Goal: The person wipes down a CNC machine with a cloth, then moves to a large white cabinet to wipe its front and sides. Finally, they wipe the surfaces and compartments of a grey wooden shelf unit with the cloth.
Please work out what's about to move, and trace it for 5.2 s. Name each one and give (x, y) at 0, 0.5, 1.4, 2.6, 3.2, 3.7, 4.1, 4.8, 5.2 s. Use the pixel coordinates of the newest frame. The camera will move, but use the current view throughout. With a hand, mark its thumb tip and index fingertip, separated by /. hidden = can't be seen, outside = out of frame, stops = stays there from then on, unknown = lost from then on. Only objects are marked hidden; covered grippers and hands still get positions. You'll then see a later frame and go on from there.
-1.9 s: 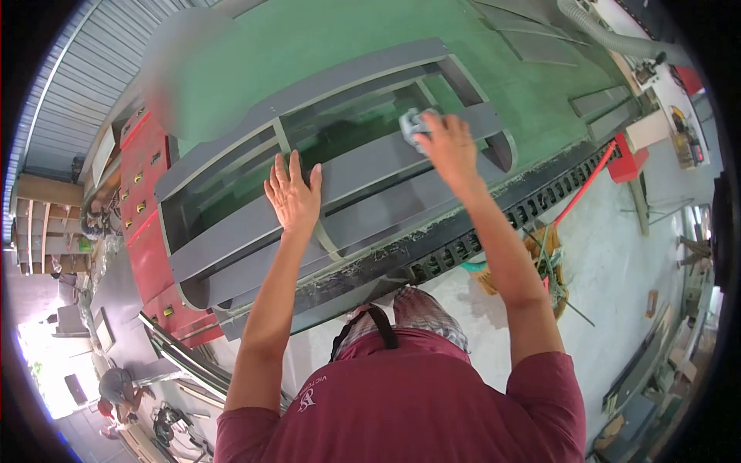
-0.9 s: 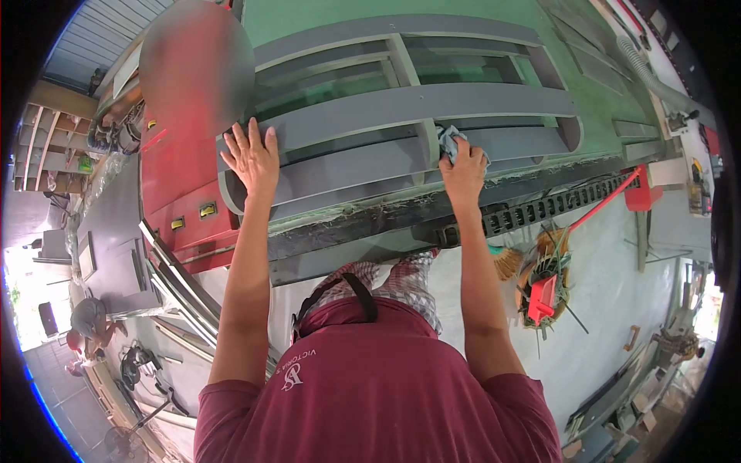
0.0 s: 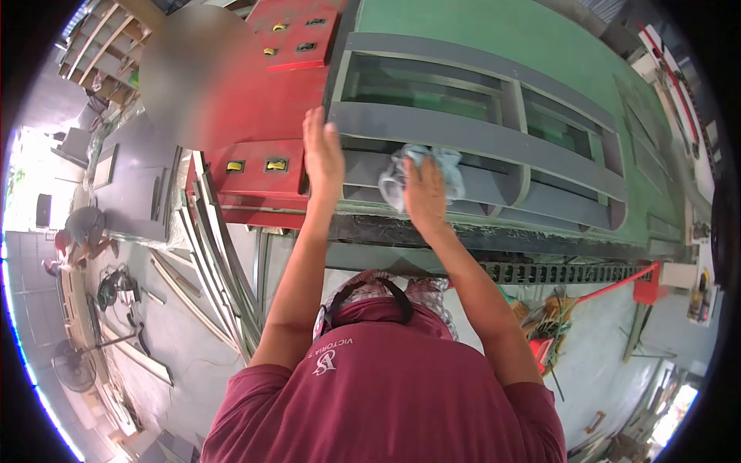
light blue-grey cloth: (419, 175) (359, 215) (457, 180) (582, 233) (553, 230) (511, 225) (477, 234) (483, 214) (398, 197)
left hand: (333, 126)/(320, 111) (323, 152)/(324, 147) (329, 152)/(326, 148) (412, 168)/(412, 153) (410, 166)/(411, 153) (406, 167)/(408, 153) (461, 260)/(472, 231) (474, 221)/(486, 198) (400, 204)/(401, 183)
right hand: (408, 185)/(411, 159) (369, 218)/(353, 203) (459, 200)/(454, 182) (575, 230)/(584, 231) (537, 219)/(551, 215) (501, 225)/(508, 214) (486, 241)/(476, 233) (476, 288)/(464, 284) (477, 274)/(468, 269)

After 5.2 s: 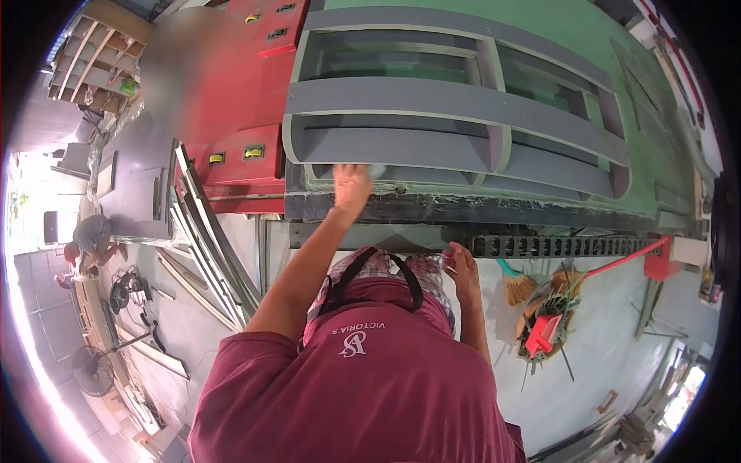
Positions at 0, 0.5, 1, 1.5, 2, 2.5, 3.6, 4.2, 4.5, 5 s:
light blue-grey cloth: (370, 171) (335, 174) (260, 152) (253, 105) (395, 136) (403, 185) (463, 158) (512, 161) (519, 162) (595, 179)
left hand: (374, 179)/(371, 156) (333, 184)/(328, 173) (264, 157)/(262, 154) (252, 108)/(254, 106) (387, 148)/(381, 129) (394, 188)/(393, 172) (378, 141)/(377, 127) (402, 133)/(393, 112) (392, 124)/(383, 110) (396, 119)/(380, 107)
right hand: (460, 248)/(451, 244) (443, 247)/(437, 242) (453, 246)/(447, 240) (451, 253)/(446, 248) (460, 245)/(456, 237) (407, 193)/(413, 157) (467, 191)/(471, 165) (517, 172)/(531, 153) (523, 174)/(535, 154) (596, 184)/(614, 176)

